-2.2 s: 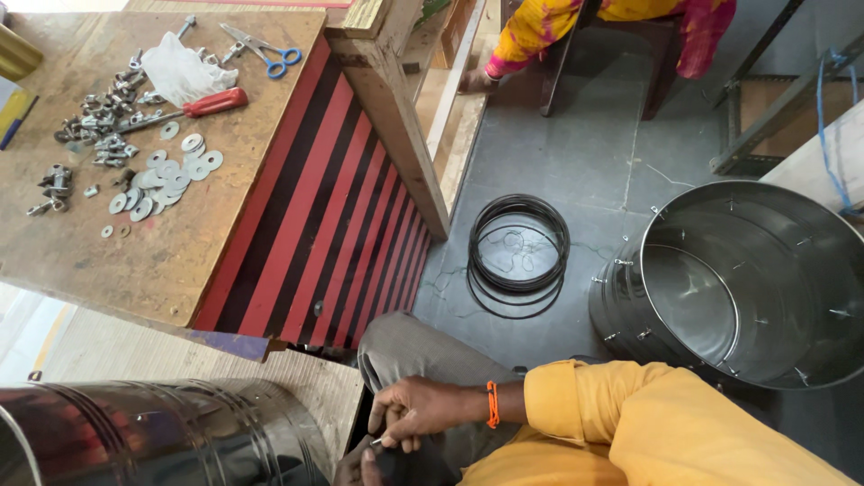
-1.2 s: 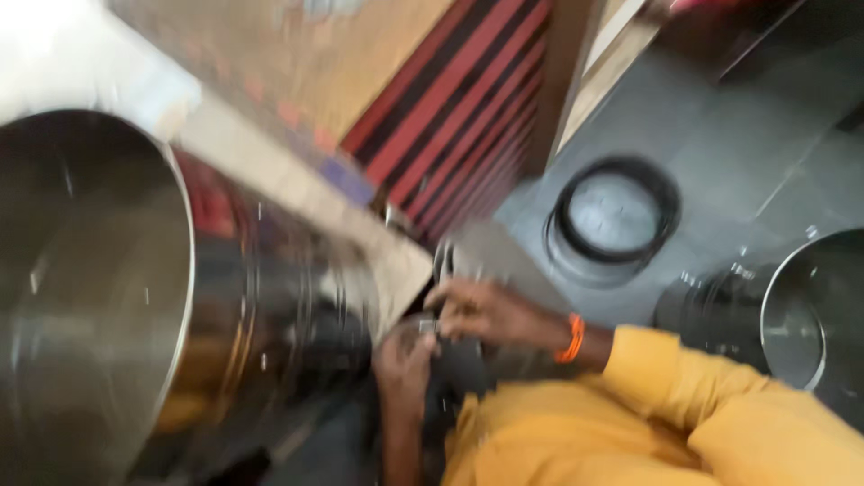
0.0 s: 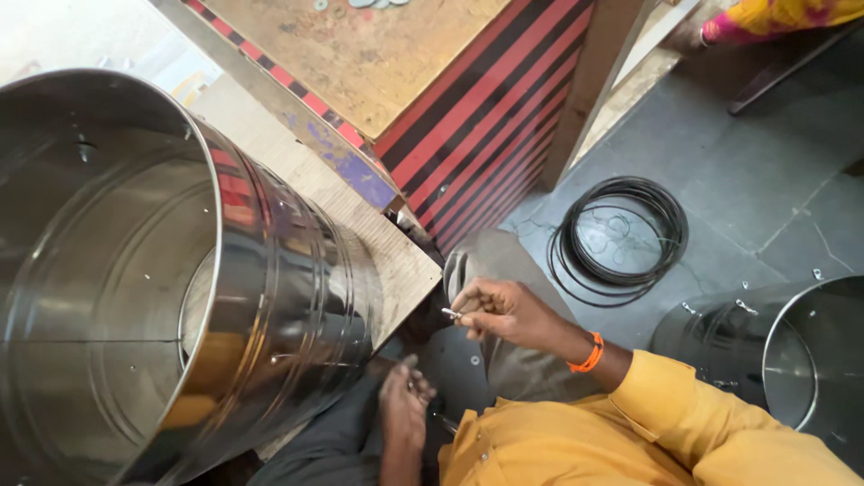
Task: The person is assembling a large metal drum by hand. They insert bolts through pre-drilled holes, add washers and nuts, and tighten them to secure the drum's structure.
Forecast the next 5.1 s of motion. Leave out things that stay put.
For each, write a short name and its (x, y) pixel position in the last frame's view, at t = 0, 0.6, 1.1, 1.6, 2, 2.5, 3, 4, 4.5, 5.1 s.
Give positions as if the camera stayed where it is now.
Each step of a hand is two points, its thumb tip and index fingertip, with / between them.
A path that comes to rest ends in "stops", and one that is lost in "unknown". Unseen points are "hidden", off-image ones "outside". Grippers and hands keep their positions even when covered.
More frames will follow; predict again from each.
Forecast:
small metal eye bolt: (452, 315) (462, 309) (460, 313) (461, 314) (462, 323) (471, 306) (472, 303) (330, 294) (313, 284) (309, 291)
flat metal washer: hidden hidden hidden outside outside (95, 193) (98, 261) (102, 378) hidden hidden
left hand: (406, 367)/(416, 358) (381, 307)/(392, 303) (308, 12)/outside outside outside (65, 149)/(31, 185) (138, 331)/(110, 366) (101, 384)/(103, 399) (247, 269)/(246, 255) (282, 301)/(288, 259)
right hand: (466, 319)/(456, 311) (473, 315)/(463, 307) (471, 321)/(464, 312) (473, 319)/(466, 310) (473, 327)/(465, 318) (486, 312)/(476, 298) (485, 312)/(475, 300) (346, 299)/(331, 288) (325, 292)/(314, 269) (321, 296)/(319, 284)

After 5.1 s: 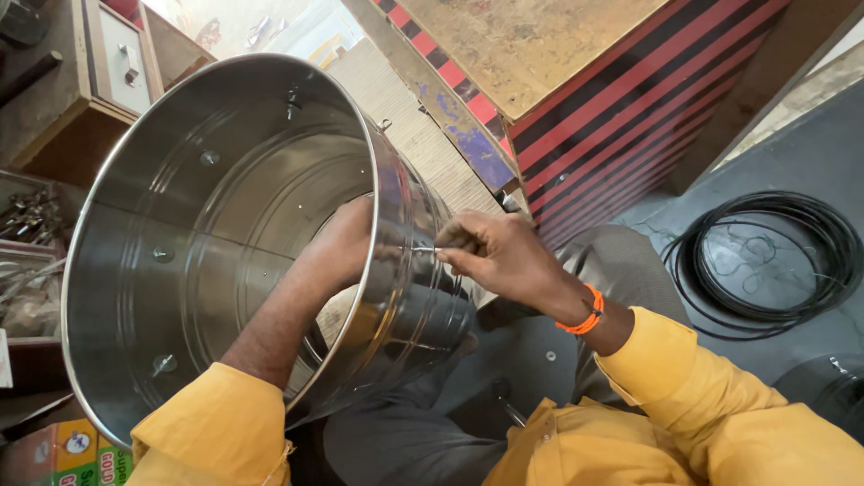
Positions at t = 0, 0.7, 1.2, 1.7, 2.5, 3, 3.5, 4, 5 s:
small metal eye bolt: (428, 250) (475, 203) (530, 17) outside stops
blue-handled scissors: hidden hidden hidden hidden outside (511, 249) (441, 230) (414, 229) (416, 240)
left hand: (404, 254)/(414, 217) (402, 220)/(384, 210) (384, 209)/(376, 196) (378, 198)/(371, 191) (359, 196)/(349, 181) (361, 179)/(349, 171) (377, 191)/(365, 182) (375, 193)/(369, 182) (371, 192)/(372, 181)
right hand: (443, 257)/(442, 245) (487, 207)/(483, 194) (543, 18)/(551, 2) unknown

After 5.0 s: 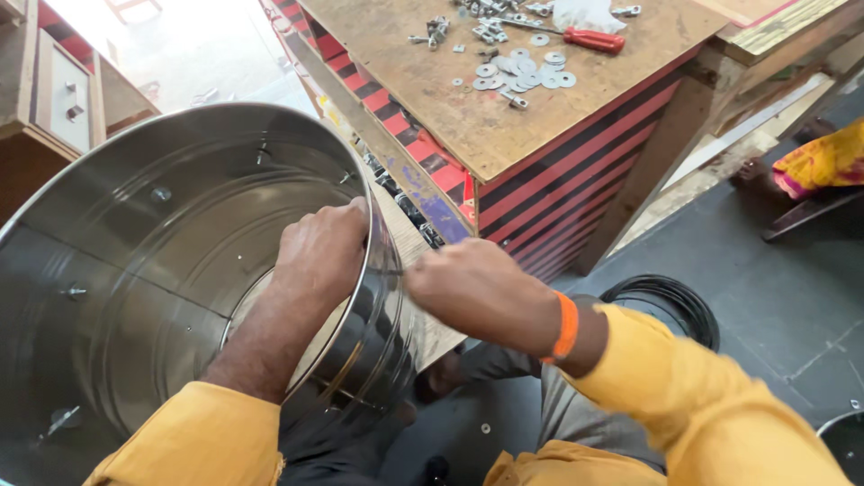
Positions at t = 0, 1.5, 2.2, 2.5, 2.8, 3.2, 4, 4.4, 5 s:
small metal eye bolt: (514, 100) (514, 100) (514, 100) (514, 100) (514, 100) (514, 100) (514, 100) (521, 108) (430, 282)
blue-handled scissors: (416, 275) (448, 310) (417, 280) (439, 280) (426, 284) (447, 298) (588, 41) (605, 78) hidden
left hand: (358, 238)/(358, 229) (361, 242)/(357, 235) (355, 241)/(356, 235) (353, 238)/(349, 234) (358, 247)/(349, 235) (349, 244)/(344, 238) (346, 234)/(336, 231) (349, 234)/(336, 227) (378, 254)/(357, 243)
right hand: (435, 292)/(432, 289) (430, 292)/(423, 294) (439, 288)/(445, 284) (415, 281)/(413, 284) (461, 301)/(423, 280) (430, 290)/(409, 289) (590, 69)/(585, 41) (526, 122)/(522, 91) (444, 282)/(434, 264)

